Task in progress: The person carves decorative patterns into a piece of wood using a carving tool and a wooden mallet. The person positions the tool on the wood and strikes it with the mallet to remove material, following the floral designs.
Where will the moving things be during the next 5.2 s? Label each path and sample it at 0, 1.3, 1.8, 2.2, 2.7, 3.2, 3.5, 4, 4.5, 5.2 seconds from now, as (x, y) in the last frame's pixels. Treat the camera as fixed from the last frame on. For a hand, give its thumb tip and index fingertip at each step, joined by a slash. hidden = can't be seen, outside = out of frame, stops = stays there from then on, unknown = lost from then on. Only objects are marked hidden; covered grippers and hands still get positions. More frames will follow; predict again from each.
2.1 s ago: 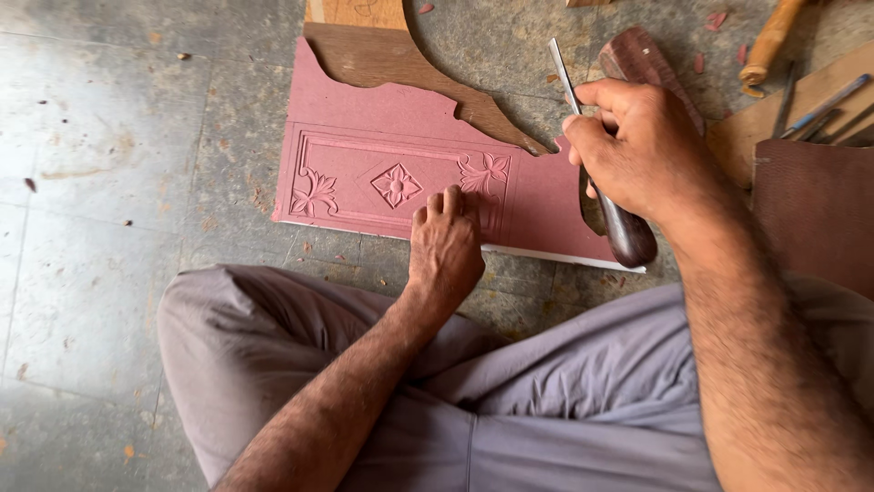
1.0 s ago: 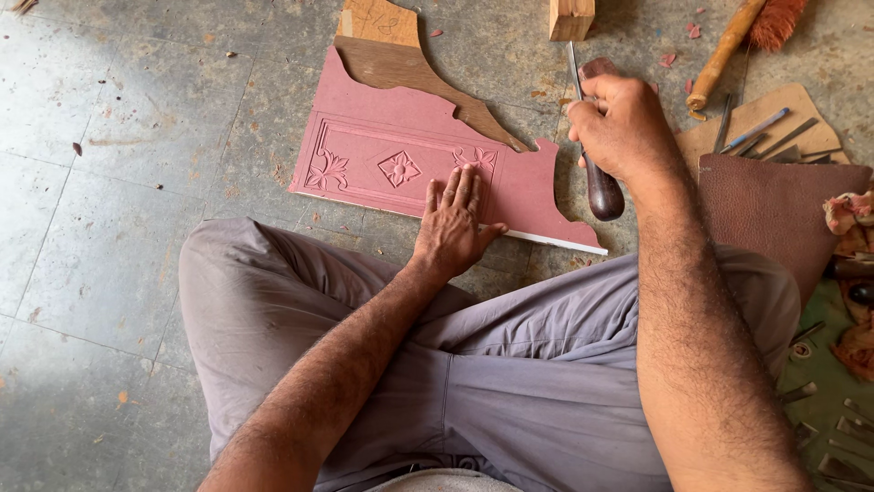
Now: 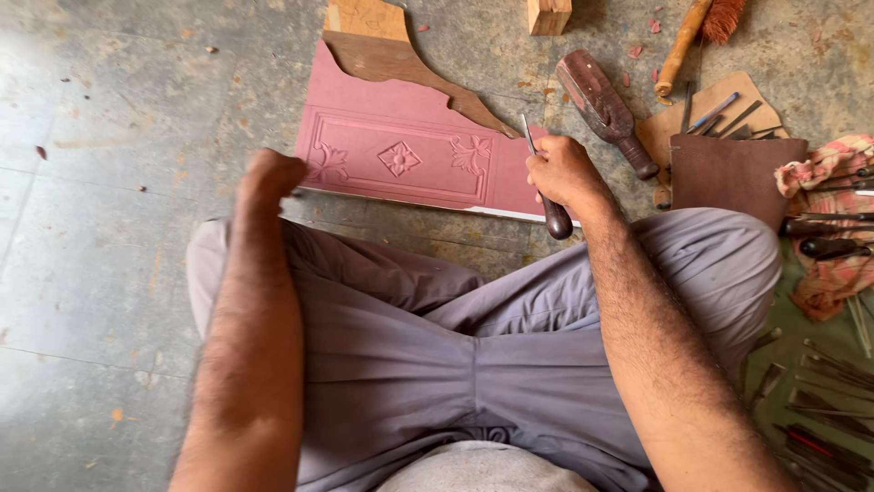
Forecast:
chisel with rounded dark brown handle: (545, 189) (552, 208) (535, 276) (546, 333) (528, 308) (576, 258) (836, 373) (678, 421) (699, 397) (699, 397)
left hand: (305, 160)/(294, 172) (448, 221)/(432, 219) (452, 226)/(447, 223) (480, 262)/(471, 260) (503, 180)/(484, 131) (508, 244)/(518, 232) (498, 216)/(503, 210) (435, 231)/(439, 219) (344, 166)/(341, 153) (310, 153)/(309, 149)
right hand: (533, 163)/(530, 162) (540, 151)/(530, 158) (519, 193)/(512, 197) (531, 232)/(528, 245) (530, 250)/(525, 267) (556, 237)/(536, 233) (837, 341)/(817, 329) (679, 351)/(683, 359) (689, 348)/(693, 354) (750, 324)/(749, 319)

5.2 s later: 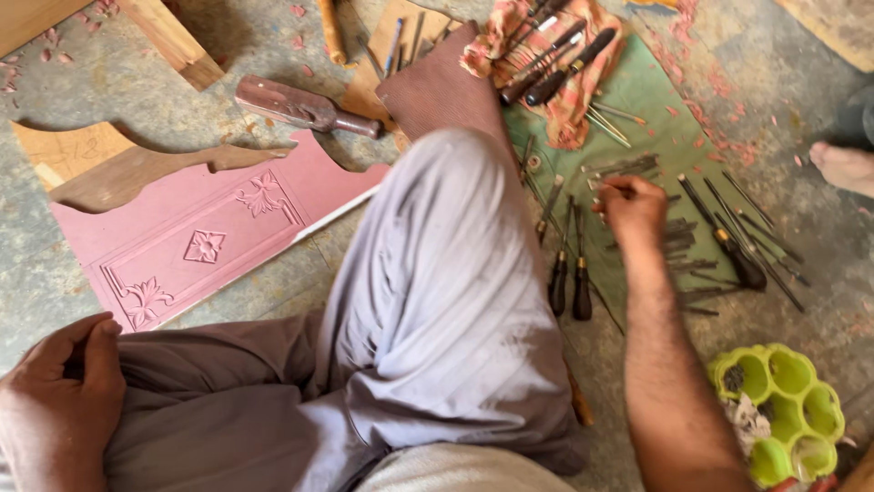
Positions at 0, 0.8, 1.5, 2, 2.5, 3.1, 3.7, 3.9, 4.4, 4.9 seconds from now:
dark-handled carving chisel with brass ferrule: hidden hidden hidden hidden hidden (188, 172) (169, 161) (191, 158) (206, 168) (213, 178)
reddish-brown wooden mallet: (300, 108) (300, 108) (300, 108) (300, 108) (300, 108) (300, 108) (297, 126) (294, 119) (341, 85) hidden
left hand: (106, 327)/(105, 323) (170, 330)/(164, 324) (184, 337)/(178, 330) (199, 342)/(195, 335) (223, 201)/(238, 187) (156, 164)/(184, 169) (207, 189)/(193, 174) (219, 195)/(213, 181) (215, 198)/(221, 200) (218, 205)/(224, 207)
right hand: (607, 189)/(603, 186) (625, 123)/(624, 129) (623, 124)/(625, 129) unknown

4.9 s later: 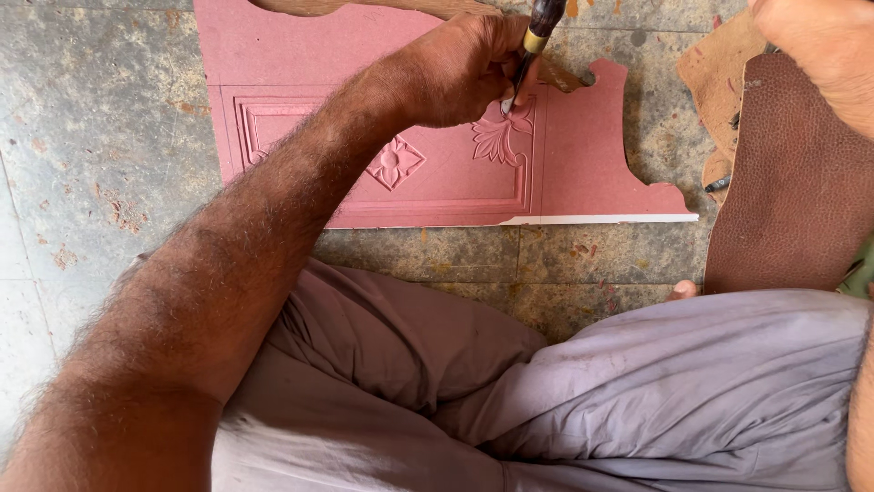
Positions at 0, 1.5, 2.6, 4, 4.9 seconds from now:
dark-handled carving chisel with brass ferrule: (535, 40) (541, 50) (546, 66) (546, 57) (542, 77)
reddish-brown wooden mallet: hidden hidden (802, 11) hidden (824, 14)
left hand: (508, 78)/(524, 86) (508, 87)/(517, 92) (514, 100)/(524, 95) (521, 99)/(532, 84) (518, 107)/(523, 98)
right hand: (697, 32)/outside (747, 39)/(772, 73) (758, 36)/(775, 41) (745, 36)/(770, 71) (772, 44)/(799, 72)

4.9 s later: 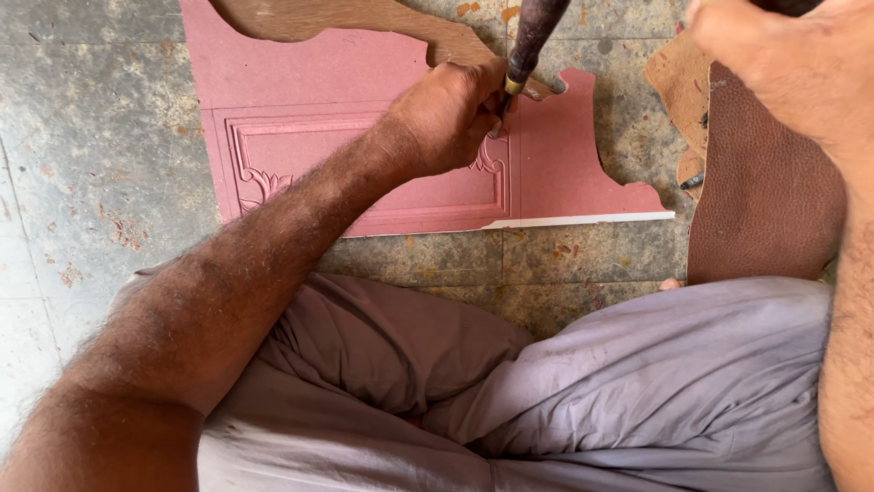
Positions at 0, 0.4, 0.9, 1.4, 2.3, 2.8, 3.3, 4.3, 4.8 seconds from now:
dark-handled carving chisel with brass ferrule: (515, 82) (511, 89) (481, 67) (486, 79) (470, 80) (468, 95) (469, 97) (433, 84) (454, 100)
reddish-brown wooden mallet: (778, 4) (724, 3) (757, 10) (754, 12) (693, 3) outside outside hidden hidden
left hand: (494, 112)/(498, 103) (484, 119)/(493, 114) (477, 111)/(483, 100) (476, 116)/(484, 104) (446, 125)/(457, 121) (469, 135)/(477, 131) stops
right hand: (730, 36)/(759, 61) (721, 37)/(746, 58) (701, 23)/(737, 63) (694, 24)/(725, 54) (715, 46)/(768, 43) (705, 23)/(745, 36) (706, 29)/(737, 24) unknown

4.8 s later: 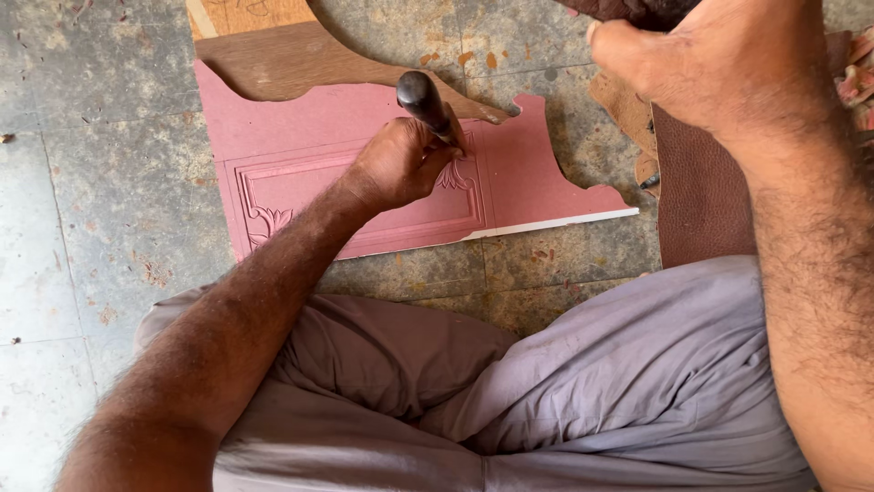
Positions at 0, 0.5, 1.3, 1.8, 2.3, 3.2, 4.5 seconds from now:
dark-handled carving chisel with brass ferrule: (438, 124) (423, 101) (406, 200) (420, 199) (427, 197) (434, 192) (445, 189)
reddish-brown wooden mallet: hidden (635, 11) (629, 64) (461, 98) (445, 93) (440, 117) (445, 119)
left hand: (453, 156)/(460, 153) (453, 146)/(455, 143) (446, 195)/(449, 190) (458, 199)/(459, 192) (463, 195)/(466, 196) stops

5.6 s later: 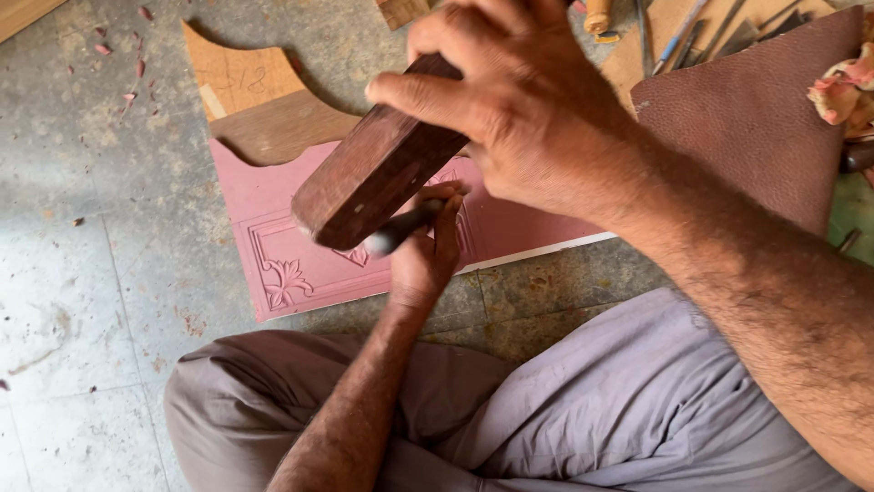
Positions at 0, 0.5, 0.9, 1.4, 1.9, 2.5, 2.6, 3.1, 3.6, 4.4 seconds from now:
dark-handled carving chisel with brass ferrule: (425, 212) (376, 203) (376, 200) (384, 193) (397, 190) (398, 188) (398, 186) (400, 185) (406, 186) (409, 184)
reddish-brown wooden mallet: (399, 141) (386, 121) (393, 100) (376, 131) (341, 141) (359, 146) (354, 142) (360, 128) (377, 137) (380, 138)
left hand: (451, 199)/(449, 196) (411, 194)/(415, 189) (410, 190)/(411, 186) (414, 188)/(417, 186) (422, 187)/(422, 187) (425, 188)/(425, 189) (425, 186)/(425, 189) (428, 188)/(427, 189) stops
right hand: (442, 137)/(392, 103) (440, 111)/(398, 56) (463, 93)/(403, 34) (433, 122)/(379, 73) (390, 150)/(338, 78) (402, 169)/(352, 96) (404, 154)/(353, 88) (446, 123)/(380, 75) (431, 117)/(367, 76) (455, 125)/(390, 82)

